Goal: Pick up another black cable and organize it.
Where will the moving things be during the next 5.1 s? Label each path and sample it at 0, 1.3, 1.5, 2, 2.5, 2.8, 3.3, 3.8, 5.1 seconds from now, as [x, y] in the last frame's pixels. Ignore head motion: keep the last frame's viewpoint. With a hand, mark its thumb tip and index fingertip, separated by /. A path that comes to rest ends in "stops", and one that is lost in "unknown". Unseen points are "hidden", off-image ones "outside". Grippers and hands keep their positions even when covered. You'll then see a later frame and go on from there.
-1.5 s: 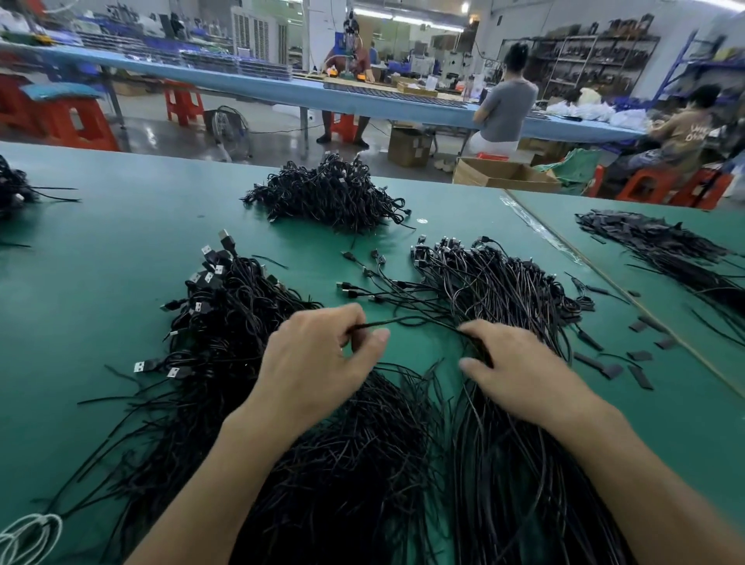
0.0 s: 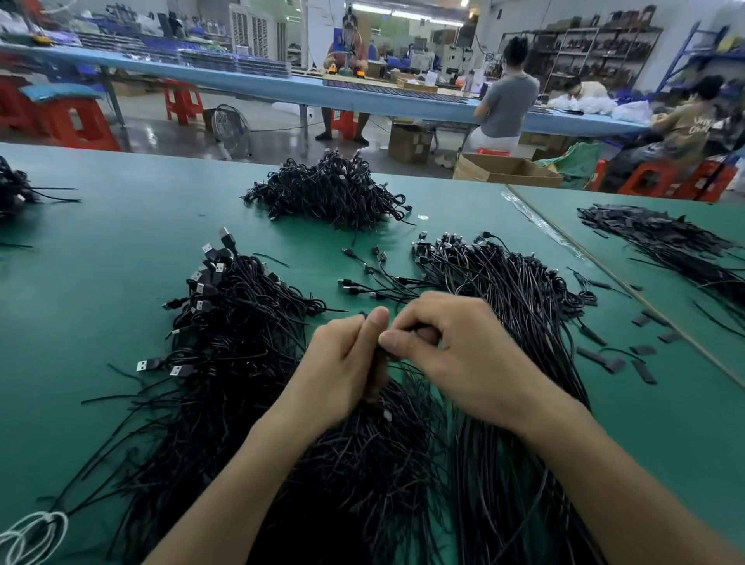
black USB cable: [382, 350] [328, 353] [341, 332] [376, 365] [385, 370] [366, 339] [334, 313] [359, 332] [364, 319]
black twist tie: hidden hidden hidden hidden hidden hidden hidden [408, 367] [357, 333]
left hand: [387, 300]/[390, 364] [334, 265]/[339, 314] [332, 274]/[372, 283] [403, 311]/[378, 381] [388, 309]/[433, 342] [364, 296]/[382, 357] [324, 275]/[337, 342] [372, 298]/[363, 354] [358, 282]/[370, 356]
right hand: [380, 333]/[390, 347] [370, 313]/[373, 350] [364, 370]/[361, 386] [387, 354]/[404, 344] [382, 337]/[394, 332] [412, 297]/[412, 316] [423, 407]/[428, 414] [419, 364]/[413, 372] [376, 358]/[368, 361]

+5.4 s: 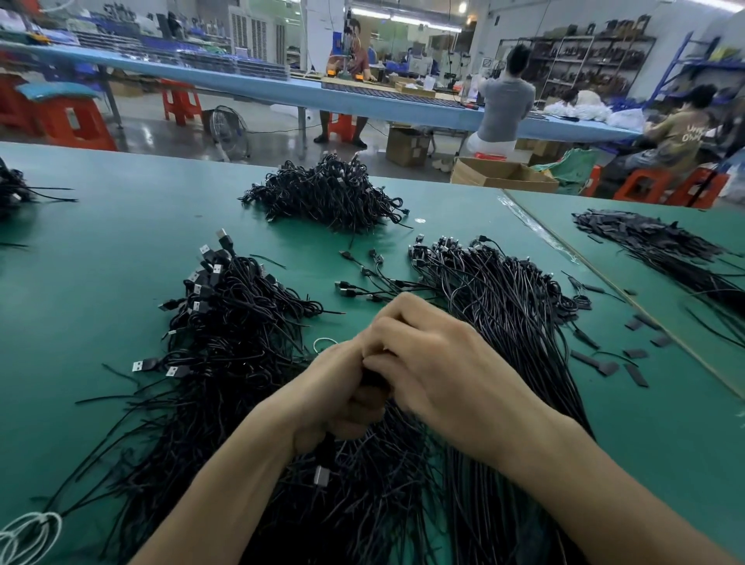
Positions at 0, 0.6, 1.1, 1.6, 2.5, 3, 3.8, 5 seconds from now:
black USB cable: [370, 377] [393, 400] [348, 423] [393, 302] [403, 306] [376, 360] [380, 330] [236, 281]
black twist tie: hidden hidden hidden [400, 303] [407, 306] [388, 356] [388, 328] hidden
left hand: [388, 329]/[367, 388] [427, 432]/[403, 425] [400, 367]/[410, 365] [392, 313]/[384, 290] [412, 335]/[381, 318] [378, 304]/[387, 308] [394, 308]/[384, 321] [278, 303]/[226, 275]
right hand: [369, 355]/[373, 362] [376, 376]/[388, 373] [388, 329]/[396, 334] [404, 302]/[402, 315] [407, 305]/[407, 313] [376, 345]/[386, 357] [384, 329]/[385, 343] [376, 373]/[368, 382]

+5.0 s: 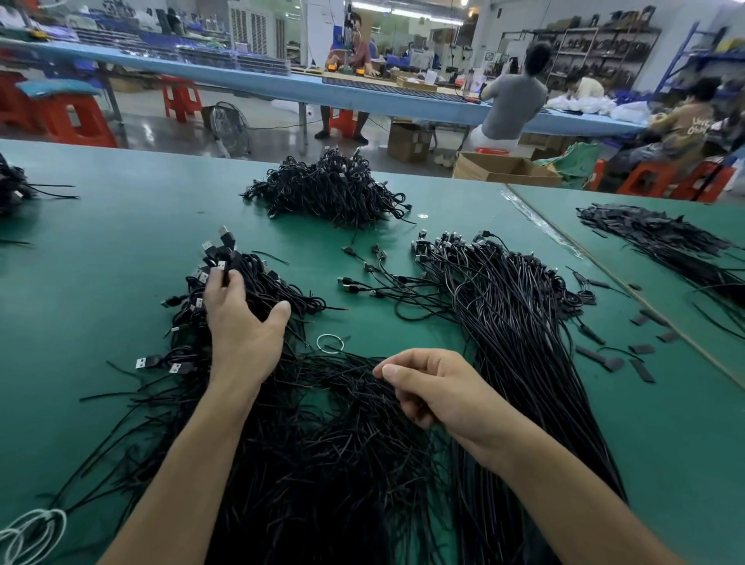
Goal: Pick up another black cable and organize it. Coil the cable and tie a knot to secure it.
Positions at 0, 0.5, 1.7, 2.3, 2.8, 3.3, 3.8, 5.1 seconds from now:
black USB cable: hidden hidden [374, 319] [432, 292] [353, 345] [338, 331] [384, 365] [402, 392]
left hand: [281, 299]/[229, 271] [282, 292]/[276, 276] [331, 283]/[297, 324] [414, 326]/[378, 386] [341, 268]/[388, 281] [344, 265]/[388, 314] [396, 299]/[403, 390] [406, 306]/[387, 381]
right hand: [381, 369]/[373, 379] [410, 370]/[408, 366] [449, 338]/[459, 338] [481, 251]/[462, 290] [365, 369]/[388, 397] [386, 324]/[385, 362] [382, 334]/[400, 348] [394, 338]/[413, 341]

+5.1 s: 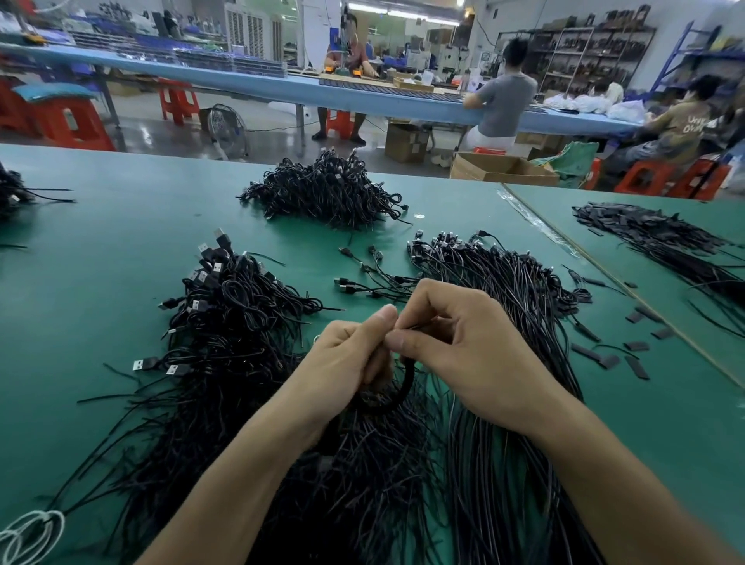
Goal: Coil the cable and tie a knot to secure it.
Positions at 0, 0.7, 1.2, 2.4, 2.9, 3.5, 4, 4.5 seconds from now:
black USB cable: [393, 390] [336, 314] [323, 315] [351, 320] [371, 375] [386, 399] [382, 348] [388, 321]
black twist tie: hidden hidden hidden [372, 325] hidden hidden hidden [392, 324]
left hand: [397, 306]/[378, 379] [336, 280]/[339, 344] [308, 279]/[334, 343] [329, 266]/[396, 287] [384, 307]/[369, 375] [423, 432]/[399, 423] [397, 325]/[426, 310] [359, 308]/[382, 290]
right hand: [386, 337]/[404, 340] [427, 467]/[421, 441] [424, 434]/[424, 432] [372, 335]/[377, 328] [371, 356]/[371, 363] [388, 401]/[376, 388] [405, 307]/[417, 309] [392, 329]/[420, 333]

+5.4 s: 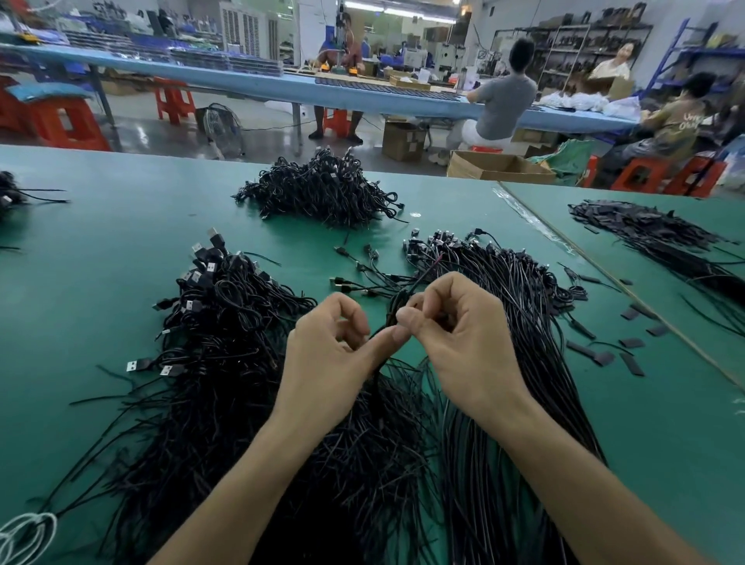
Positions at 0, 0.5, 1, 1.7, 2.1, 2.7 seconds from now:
black USB cable: [398, 312] [369, 318] [395, 311] [353, 321] [207, 286] [229, 308]
black twist tie: [400, 312] [374, 328] [399, 310] [368, 335] hidden hidden
left hand: [416, 328]/[369, 332] [337, 270]/[380, 291] [416, 343]/[375, 326] [364, 322]/[354, 302] [217, 284]/[206, 272] [253, 301]/[231, 302]
right hand: [398, 312]/[422, 319] [375, 333]/[403, 338] [400, 311]/[440, 315] [372, 336]/[395, 332] [375, 368]/[382, 367] [380, 372]/[384, 370]

